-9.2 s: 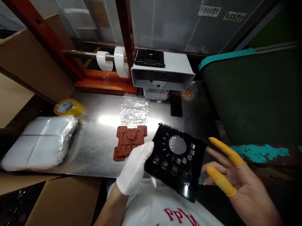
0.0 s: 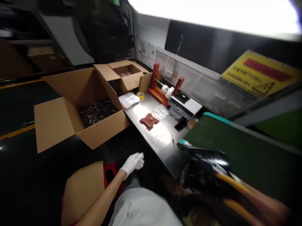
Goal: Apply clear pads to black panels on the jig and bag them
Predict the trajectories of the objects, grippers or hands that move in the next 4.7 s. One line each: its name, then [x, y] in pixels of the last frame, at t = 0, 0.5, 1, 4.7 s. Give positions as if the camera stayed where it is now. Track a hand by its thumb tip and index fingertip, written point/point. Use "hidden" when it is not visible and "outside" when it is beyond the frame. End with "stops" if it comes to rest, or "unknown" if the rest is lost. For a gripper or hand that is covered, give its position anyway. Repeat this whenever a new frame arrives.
glossy black panel with cutouts: hidden [125, 130] [130, 105] [148, 119]
left hand: [146, 151]/[148, 157] [109, 121]/[116, 123] [117, 94]/[122, 97] [147, 114]/[144, 117]

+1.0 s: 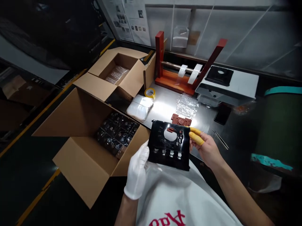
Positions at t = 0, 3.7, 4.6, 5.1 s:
glossy black panel with cutouts: [169, 145] [180, 127] [189, 141] [178, 125]
left hand: [148, 148]/[151, 138] [177, 122]/[174, 126] [184, 148]/[189, 139] [172, 119]/[172, 118]
right hand: [191, 135]/[186, 134] [193, 155]/[197, 151] [205, 145]/[189, 134] [189, 131]/[193, 127]

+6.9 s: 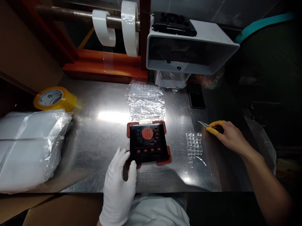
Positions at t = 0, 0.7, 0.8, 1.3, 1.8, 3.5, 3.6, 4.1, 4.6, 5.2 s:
metal tweezers: [209, 127] [160, 138] [160, 139] [159, 138] [157, 139] [223, 147] [221, 148] [221, 152] stops
left hand: [133, 164]/[129, 153] [135, 168]/[140, 156] [136, 168]/[140, 157] [137, 167]/[140, 157] [137, 167]/[140, 155] [133, 145]/[132, 156] unknown
right hand: [210, 129]/[211, 127] [160, 140]/[156, 134] [159, 140]/[156, 134] [158, 140]/[158, 136] [157, 138]/[161, 139] [218, 149]/[221, 140] [218, 149]/[220, 141] [204, 162]/[202, 156] [212, 171]/[204, 165] [196, 165]/[193, 158]

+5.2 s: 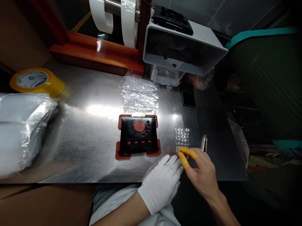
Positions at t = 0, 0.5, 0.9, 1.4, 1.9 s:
small clear pad: [178, 151] [148, 141] stops
left hand: [183, 184]/[185, 170] [179, 163]/[178, 154] unknown
right hand: [181, 156]/[179, 149] [156, 144]/[151, 141] [159, 147]/[158, 139] [199, 160]/[190, 159] [186, 156]/[183, 153]

